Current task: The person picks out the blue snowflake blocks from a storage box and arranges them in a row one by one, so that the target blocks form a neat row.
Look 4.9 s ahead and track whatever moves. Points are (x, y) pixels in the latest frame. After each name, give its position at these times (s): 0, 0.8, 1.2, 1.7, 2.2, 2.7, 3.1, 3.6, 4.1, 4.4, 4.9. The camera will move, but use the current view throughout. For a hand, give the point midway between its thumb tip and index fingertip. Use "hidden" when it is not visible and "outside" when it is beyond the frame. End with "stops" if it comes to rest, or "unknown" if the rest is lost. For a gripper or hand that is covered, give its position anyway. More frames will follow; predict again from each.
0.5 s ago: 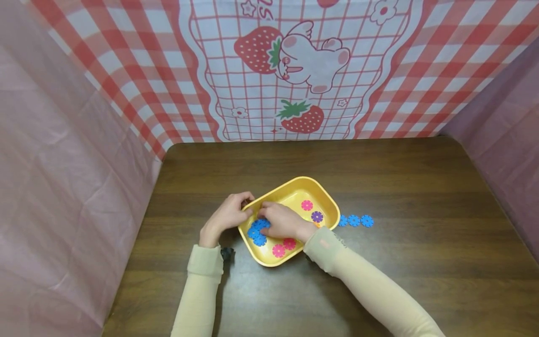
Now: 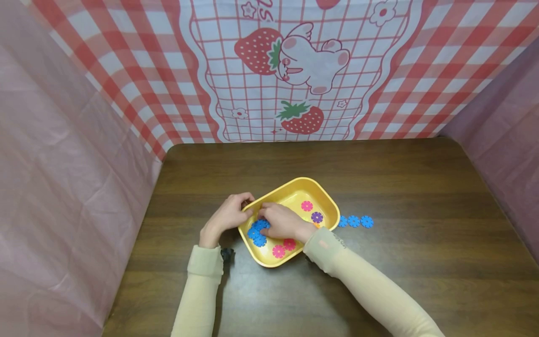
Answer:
blue snowflake block: (263, 226) (267, 222) (273, 219) (280, 217) (291, 214) (302, 210) (313, 209) (331, 206) (349, 205) (359, 205) (374, 212)
right hand: (264, 225) (270, 222) (276, 220) (283, 218) (294, 215) (306, 212) (316, 211) (334, 208) (350, 206) (361, 207) (376, 213)

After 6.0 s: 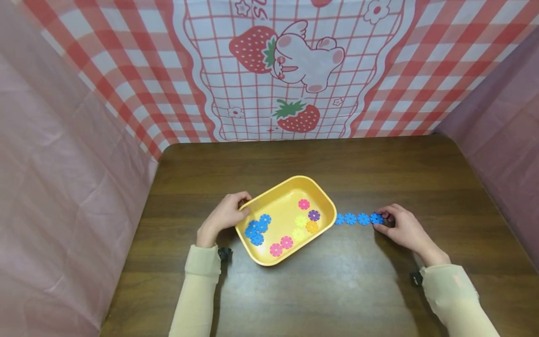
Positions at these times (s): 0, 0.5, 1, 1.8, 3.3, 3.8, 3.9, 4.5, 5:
blue snowflake block: (262, 227) (262, 227) (262, 227) (262, 227) (262, 227) (261, 226) (261, 226) (264, 224) (270, 219)
right hand: (378, 219) (378, 218) (372, 210) (335, 195) (266, 221) (264, 226) (264, 226) (266, 224) (273, 219)

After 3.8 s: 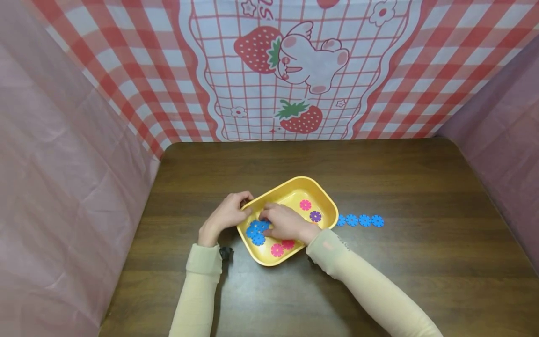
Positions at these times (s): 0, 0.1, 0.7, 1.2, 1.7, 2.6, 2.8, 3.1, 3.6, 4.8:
blue snowflake block: (263, 227) (263, 227) (265, 224) (272, 219) (282, 215) (314, 208) (325, 205) (340, 205) (367, 211) (393, 223)
right hand: (266, 227) (266, 226) (268, 224) (275, 220) (286, 215) (317, 209) (327, 208) (341, 207) (368, 210) (391, 222)

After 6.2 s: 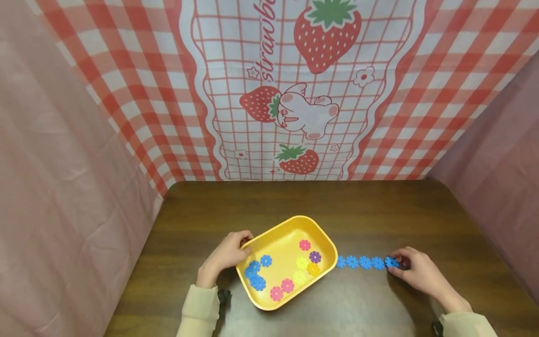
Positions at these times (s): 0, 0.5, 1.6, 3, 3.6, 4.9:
right hand: (392, 263) (391, 262) (367, 233) (291, 237) (271, 251) (269, 260)

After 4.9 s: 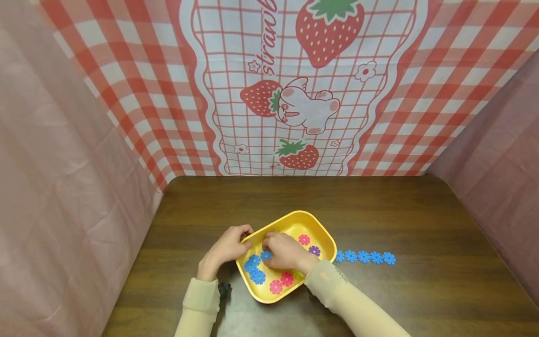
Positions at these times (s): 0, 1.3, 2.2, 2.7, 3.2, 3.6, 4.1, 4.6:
blue snowflake block: (266, 256) (281, 248) (303, 243) (318, 241) (335, 241) (348, 239) (364, 242) (376, 247)
right hand: (269, 255) (284, 249) (305, 244) (319, 242) (336, 241) (349, 241) (365, 242) (377, 247)

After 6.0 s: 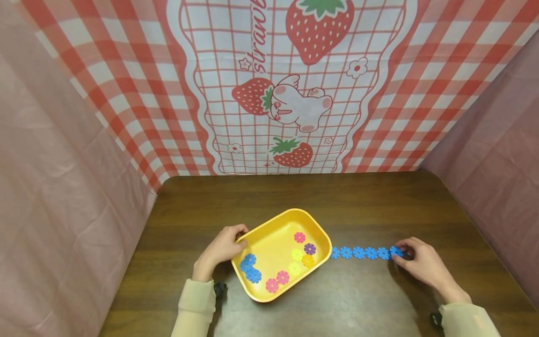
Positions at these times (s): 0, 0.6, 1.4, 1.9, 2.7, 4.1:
right hand: (396, 251) (396, 253) (367, 226) (310, 223) (260, 248) (251, 265)

